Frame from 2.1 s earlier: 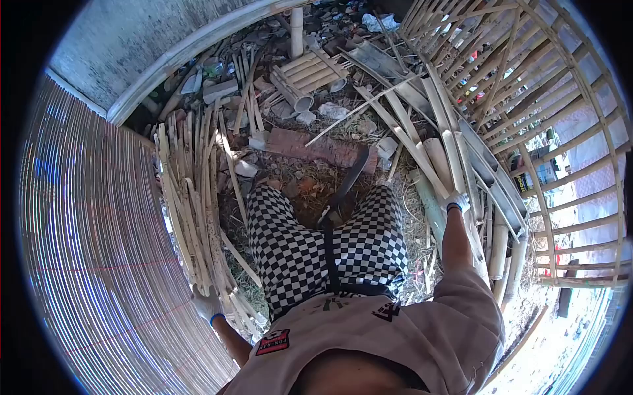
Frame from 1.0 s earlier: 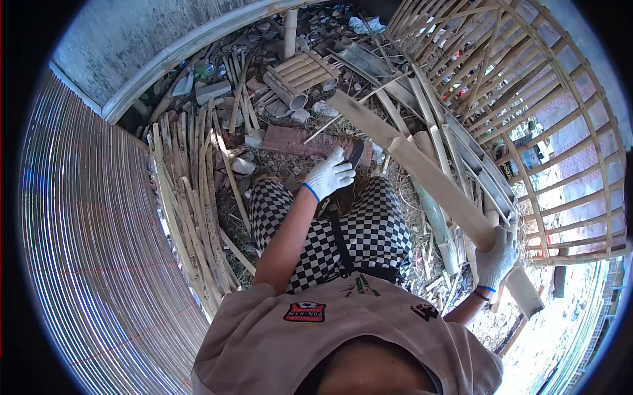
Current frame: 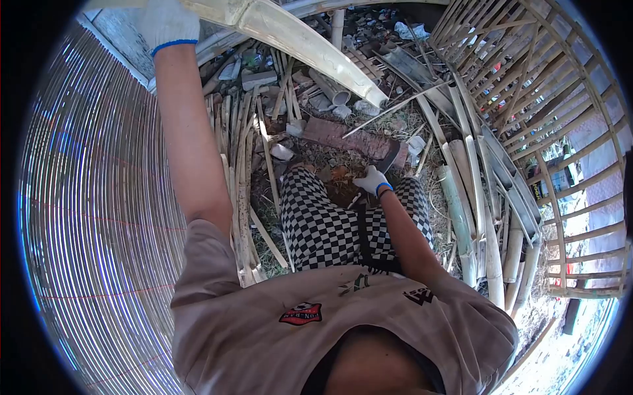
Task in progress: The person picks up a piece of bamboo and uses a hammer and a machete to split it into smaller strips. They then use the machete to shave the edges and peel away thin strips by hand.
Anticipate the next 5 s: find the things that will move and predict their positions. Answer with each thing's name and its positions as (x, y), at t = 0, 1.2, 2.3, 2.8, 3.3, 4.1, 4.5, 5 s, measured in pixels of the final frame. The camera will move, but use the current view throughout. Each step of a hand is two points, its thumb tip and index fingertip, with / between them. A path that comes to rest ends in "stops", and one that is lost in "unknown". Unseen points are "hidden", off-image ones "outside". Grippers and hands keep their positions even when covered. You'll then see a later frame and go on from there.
wide half-split bamboo piece: (272, 25) (244, 59) (314, 148) (324, 150) (320, 151) (314, 144) (310, 148) (321, 146)
machete with dark blade: (384, 166) (379, 173) (362, 190) (362, 190) (362, 190) (380, 179) (378, 203) (371, 227)
left hand: outside (177, 18)/(169, 18) (230, 176)/(228, 172) (253, 175)/(250, 172) (347, 152)/(342, 131) (329, 149)/(332, 135) (315, 154)/(316, 143) (323, 151)/(325, 140)
right hand: (354, 181)/(368, 169) (365, 179)/(379, 181) (379, 141)/(371, 140) (373, 150)/(365, 150) (365, 151)/(360, 164) (374, 185)/(378, 185) (381, 220)/(381, 218) (388, 195)/(391, 196)

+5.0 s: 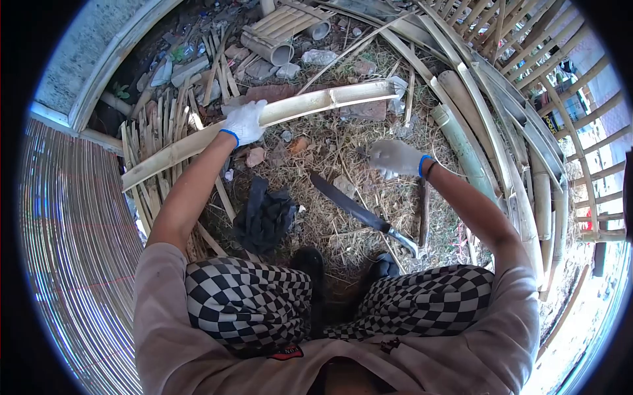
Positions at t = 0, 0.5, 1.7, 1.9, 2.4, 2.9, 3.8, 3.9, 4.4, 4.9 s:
wide half-split bamboo piece: (259, 118) (266, 116) (277, 113) (277, 112) (279, 111) stops
hammer with wooden handle: (424, 202) (424, 202) (431, 130) (424, 124) (425, 119) (424, 123) (431, 125) stops
right hand: (373, 162)/(379, 163) (405, 98)/(405, 96) (422, 114)/(423, 122) (421, 103)/(418, 112) (420, 98)/(420, 107) (418, 103)/(417, 114) (419, 115)/(422, 118) (418, 117)/(422, 119) (418, 114)/(419, 116) (419, 113)/(420, 114)

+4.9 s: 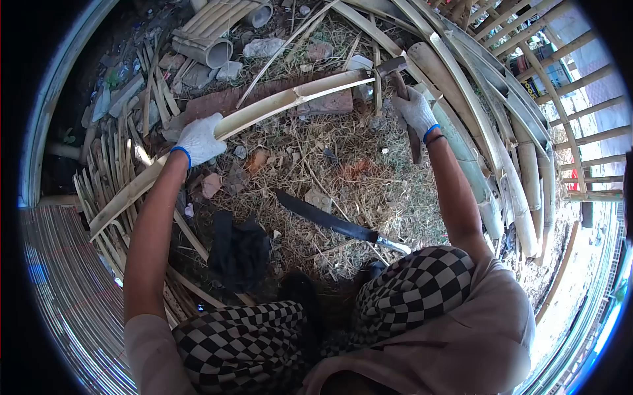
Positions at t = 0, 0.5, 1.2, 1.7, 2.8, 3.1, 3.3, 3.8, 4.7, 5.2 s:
hammer with wooden handle: (407, 107) (405, 109) (407, 108) (394, 103) (400, 99) (396, 98) (404, 86) (394, 99) (400, 87) (397, 91)
right hand: (393, 99)/(395, 100) (390, 104)/(394, 104) (393, 103)/(397, 101) (385, 97)/(387, 95) (390, 93)/(394, 90) (386, 92)/(392, 90) (394, 79)/(399, 78) (387, 92)/(392, 90) (389, 82)/(395, 79) (388, 84)/(394, 81)

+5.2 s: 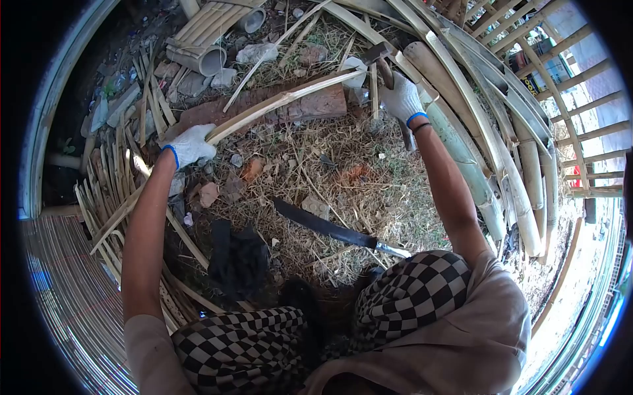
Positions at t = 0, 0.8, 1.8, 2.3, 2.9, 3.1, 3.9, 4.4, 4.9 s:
hammer with wooden handle: (393, 93) (399, 84) (399, 98) (408, 90) (393, 100) (410, 84) (395, 81) (397, 89) (394, 97)
right hand: (384, 86)/(390, 83) (385, 78)/(392, 77) (390, 90)/(393, 89) (396, 83)/(401, 80) (389, 89)/(394, 84) (400, 77)/(405, 73) (383, 76)/(392, 75) (388, 91)/(389, 95) (390, 97)/(388, 110)

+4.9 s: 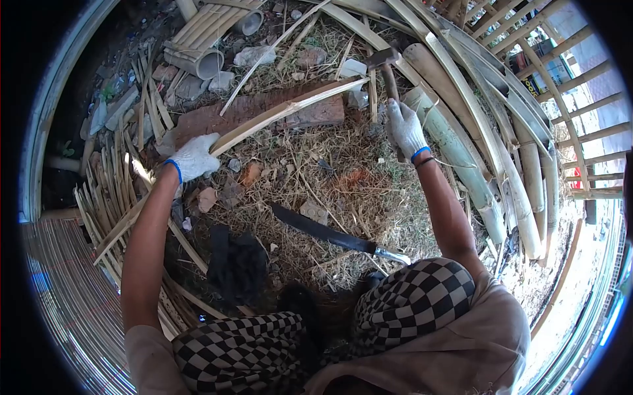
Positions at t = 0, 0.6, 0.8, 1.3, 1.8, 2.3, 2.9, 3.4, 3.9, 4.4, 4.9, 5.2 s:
wide half-split bamboo piece: (226, 142) (225, 143) (224, 144) (225, 142) (225, 142) (225, 142) (228, 147) (227, 146) (227, 149) (210, 165) (212, 170) (214, 168)
hammer with wooden handle: (394, 101) (397, 89) (390, 101) (403, 90) (409, 80) (393, 100) (406, 89) (399, 113) (380, 129) (390, 169) (374, 169) (342, 169)
left hand: (215, 164)/(216, 148) (214, 164)/(217, 145) (214, 165)/(218, 144) (215, 166)/(219, 143) (215, 165)/(217, 146) (217, 164)/(217, 146) (219, 161)/(215, 144) (220, 161)/(216, 143) (231, 161)/(217, 143) (198, 169)/(204, 160) (206, 183)/(202, 163) (206, 182)/(202, 161)
right hand: (390, 101)/(387, 113) (393, 90)/(390, 104) (385, 101)/(385, 113) (401, 88)/(397, 104) (403, 82)/(400, 98) (387, 99)/(394, 108) (401, 93)/(397, 109) (395, 113)/(390, 129) (380, 128)/(377, 145) (386, 164)/(384, 174) (364, 178)/(376, 165) (337, 175)/(349, 164)

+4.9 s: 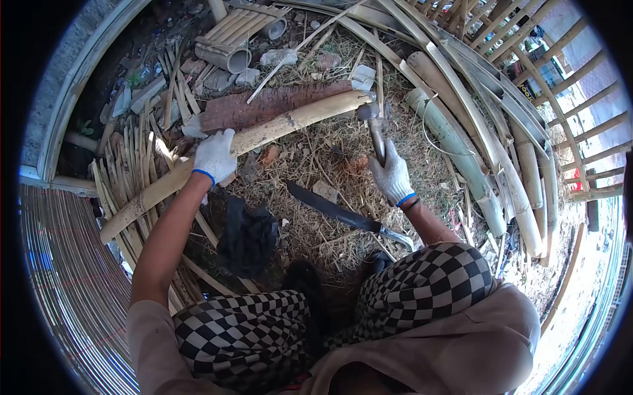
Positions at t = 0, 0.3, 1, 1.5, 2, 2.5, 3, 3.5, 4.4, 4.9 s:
wide half-split bamboo piece: (237, 144) (240, 143) (247, 141) (251, 139) (251, 138) (252, 137) (256, 137) (254, 139) (250, 142) (250, 137)
hammer with wooden handle: (380, 150) (352, 148) (382, 129) (387, 131) (384, 132) (376, 152) (376, 143) (395, 126) (385, 159) (388, 162)
left hand: (231, 156)/(229, 137) (231, 154)/(229, 136) (240, 150)/(240, 130) (243, 149)/(243, 130) (246, 147)/(247, 130) (248, 147)/(248, 129) (252, 146)/(252, 130) (254, 148)/(255, 129) (248, 145)/(233, 146) (257, 153)/(243, 119)
right hand: (371, 157)/(382, 147) (347, 154)/(358, 145) (372, 133)/(382, 129) (379, 134)/(388, 131) (375, 138)/(386, 132) (371, 157)/(381, 149) (372, 148)/(382, 142) (387, 130)/(395, 132) (377, 163)/(387, 166) (380, 168)/(385, 170)

